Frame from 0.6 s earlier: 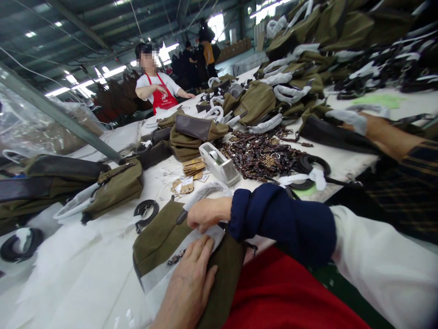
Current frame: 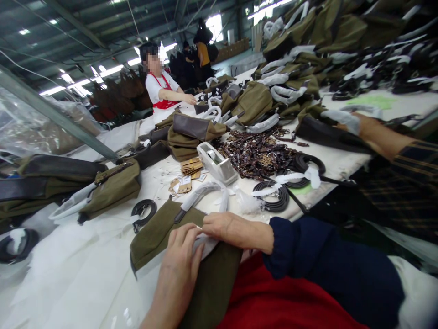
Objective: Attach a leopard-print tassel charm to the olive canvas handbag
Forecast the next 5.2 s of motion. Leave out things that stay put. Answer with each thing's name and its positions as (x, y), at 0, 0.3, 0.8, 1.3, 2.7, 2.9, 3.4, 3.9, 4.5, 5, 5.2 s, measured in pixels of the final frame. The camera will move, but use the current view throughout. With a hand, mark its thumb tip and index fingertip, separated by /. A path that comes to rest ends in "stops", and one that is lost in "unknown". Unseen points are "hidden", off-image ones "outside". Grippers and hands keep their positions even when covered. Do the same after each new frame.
piece of clear tape: hidden hidden hidden hidden hidden hidden hidden hidden (228, 167) (207, 197) (204, 228)
left hand: (202, 244)/(205, 233) (206, 235)/(208, 241) (206, 230)/(210, 237) (207, 241)/(215, 237) (214, 251)/(218, 240) (213, 258)/(215, 242) (209, 250)/(214, 240) (208, 250)/(213, 238) (208, 248)/(214, 240) (207, 247)/(214, 243) (208, 245)/(215, 239)
right hand: (206, 237)/(207, 238) (213, 235)/(211, 235) (216, 266)/(206, 241) (218, 265)/(210, 241) (222, 255)/(215, 236) (223, 254)/(216, 238) (222, 234)/(216, 223) (221, 160)/(225, 165) (227, 167)/(232, 172) (208, 199)/(215, 203) (205, 228)/(211, 234)

